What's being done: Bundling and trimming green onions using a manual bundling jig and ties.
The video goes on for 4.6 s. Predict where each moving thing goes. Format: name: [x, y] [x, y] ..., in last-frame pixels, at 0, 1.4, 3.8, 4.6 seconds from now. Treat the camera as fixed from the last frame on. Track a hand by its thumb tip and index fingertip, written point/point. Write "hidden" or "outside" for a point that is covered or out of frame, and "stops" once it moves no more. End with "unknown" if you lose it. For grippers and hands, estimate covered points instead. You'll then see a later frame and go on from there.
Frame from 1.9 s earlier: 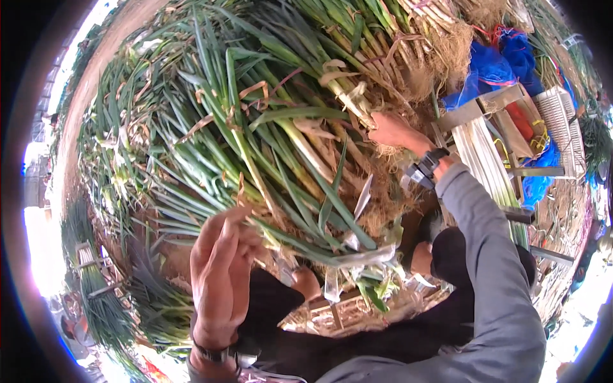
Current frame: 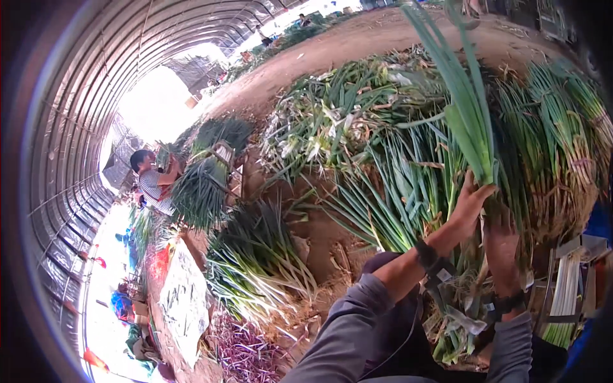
thick green onion with fanned leaves: [487, 182] [490, 191] [471, 175] [462, 178]
left hand: [493, 185]/[485, 165] [489, 184]/[489, 179] [472, 173]/[453, 154] [470, 172]/[464, 168]
right hand: [487, 220]/[495, 202] [498, 214]/[497, 205] [477, 233]/[484, 224] [478, 234]/[485, 229]

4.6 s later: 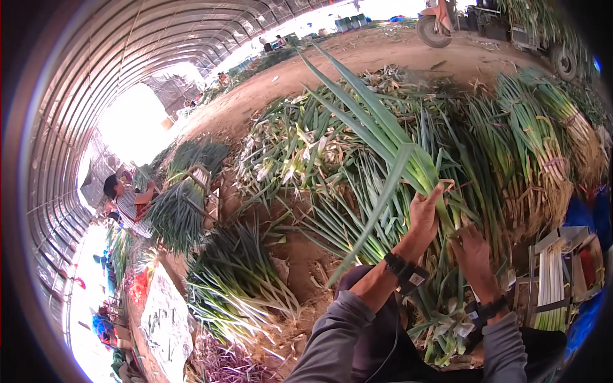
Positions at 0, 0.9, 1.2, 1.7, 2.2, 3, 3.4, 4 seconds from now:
thick green onion with fanned leaves: [433, 191] [389, 179] [400, 184] [413, 165] [421, 178] [432, 182] [455, 189] [437, 184]
left hand: [439, 185]/[434, 182] [391, 163]/[390, 164] [405, 169]/[405, 173] [407, 165]/[420, 165] [408, 172]/[422, 164] [422, 167]/[430, 171] [447, 171]/[448, 172] [444, 176]/[425, 162]
right hand: [453, 241]/[458, 236] [453, 309]/[458, 305] [451, 273]/[459, 260] [446, 256]/[448, 244] [445, 254]/[447, 252] [456, 255]/[461, 248] [465, 261]/[467, 261] [457, 258]/[464, 254]

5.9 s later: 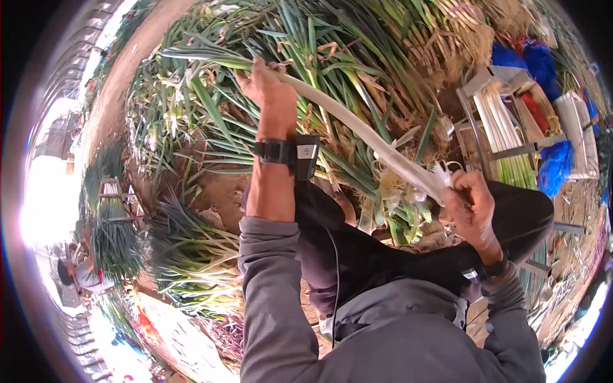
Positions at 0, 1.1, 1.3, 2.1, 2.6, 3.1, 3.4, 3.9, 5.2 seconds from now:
thick green onion with fanned leaves: [273, 75] [242, 88] [246, 86] [246, 64] [237, 62] [236, 60] [229, 61] [237, 58] [549, 50]
left hand: [254, 58]/[236, 63] [223, 77]/[225, 79] [219, 80]/[223, 81] [207, 54]/[196, 60] [209, 51]/[196, 59] [212, 52]/[206, 54] [195, 59]/[223, 52] [195, 57]/[225, 49] [382, 34]/[389, 39]
right hand: [447, 194]/[457, 192] [367, 158]/[364, 148] [388, 196]/[385, 186] [350, 110]/[353, 103] [352, 109]/[354, 102] [352, 110]/[359, 108] [367, 101]/[372, 102] [368, 114]/[368, 102] unknown

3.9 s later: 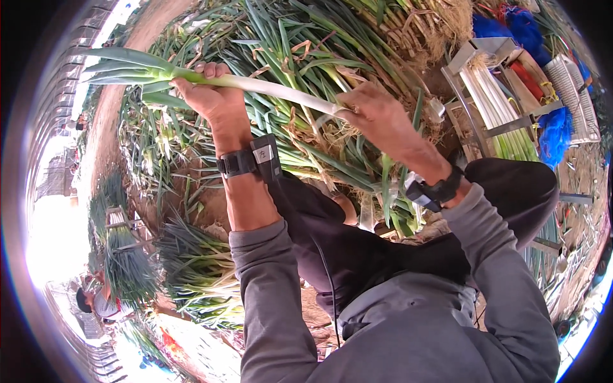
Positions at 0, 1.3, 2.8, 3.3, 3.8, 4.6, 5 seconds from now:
thick green onion with fanned leaves: [206, 79] [534, 13] [528, 142] [521, 129] [520, 127] hidden hidden
left hand: [168, 85]/[194, 71] [351, 24]/[360, 28] [503, 104]/[506, 99] [505, 105]/[507, 99] [505, 103]/[507, 94] [346, 45]/[355, 49] [303, 73]/[315, 77]

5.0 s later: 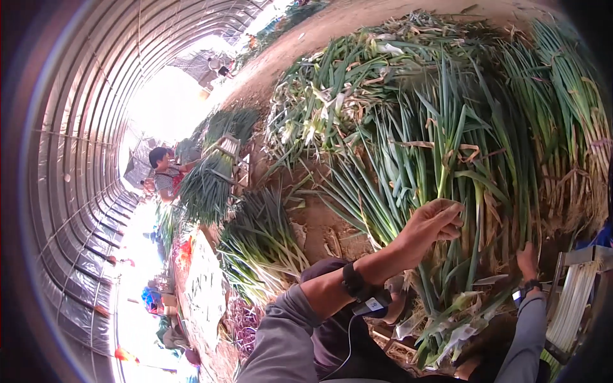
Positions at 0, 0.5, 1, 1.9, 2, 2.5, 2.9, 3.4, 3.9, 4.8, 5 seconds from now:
slender green onion with pale leaves: hidden [552, 189] [501, 211] [465, 200] [454, 193] [444, 166] [469, 200] [466, 204] [427, 175] [432, 184] [442, 185]
left hand: [452, 205]/[460, 209] [477, 212]/[484, 205] [475, 166]/[494, 167] [461, 175]/[471, 172] [451, 164]/[456, 158] [432, 152]/[436, 148] [468, 171]/[482, 175] [467, 173]/[483, 174] [415, 144]/[430, 140] [417, 150]/[439, 134] [432, 154]/[446, 136]
right hand: [522, 247]/[528, 242] [559, 211]/[562, 204] [504, 256]/[505, 252] [473, 221]/[474, 212] [478, 231]/[476, 229] [470, 314]/[474, 307] [473, 209]/[478, 189] [466, 214]/[473, 201] [456, 281]/[462, 276] [512, 257]/[518, 252] [500, 265]/[506, 247]

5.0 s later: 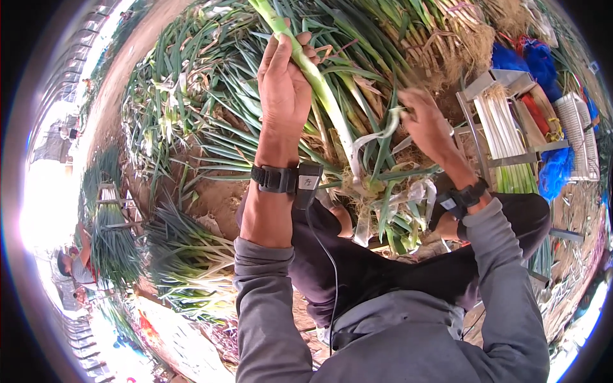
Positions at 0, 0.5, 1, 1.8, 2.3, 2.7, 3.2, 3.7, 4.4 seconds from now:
slender green onion with pale leaves: [305, 63] [324, 68] [325, 71] [282, 71] [288, 54] [272, 69] [261, 71] [266, 71] [286, 55]
left hand: [283, 39]/[289, 24] [312, 49]/[313, 32] [317, 50]/[313, 34] [269, 46]/[256, 42] [280, 50]/[274, 46] [259, 61]/[269, 58] [239, 67]/[248, 43] [243, 63]/[252, 41] [274, 52]/[283, 32]
right hand: [402, 114]/[398, 96] [337, 87]/[344, 78] [339, 94]/[345, 80] [370, 161]/[374, 159] [338, 118]/[345, 100] [335, 118]/[333, 110] [321, 131]/[318, 120] [324, 128]/[328, 121] [331, 125]/[335, 116]

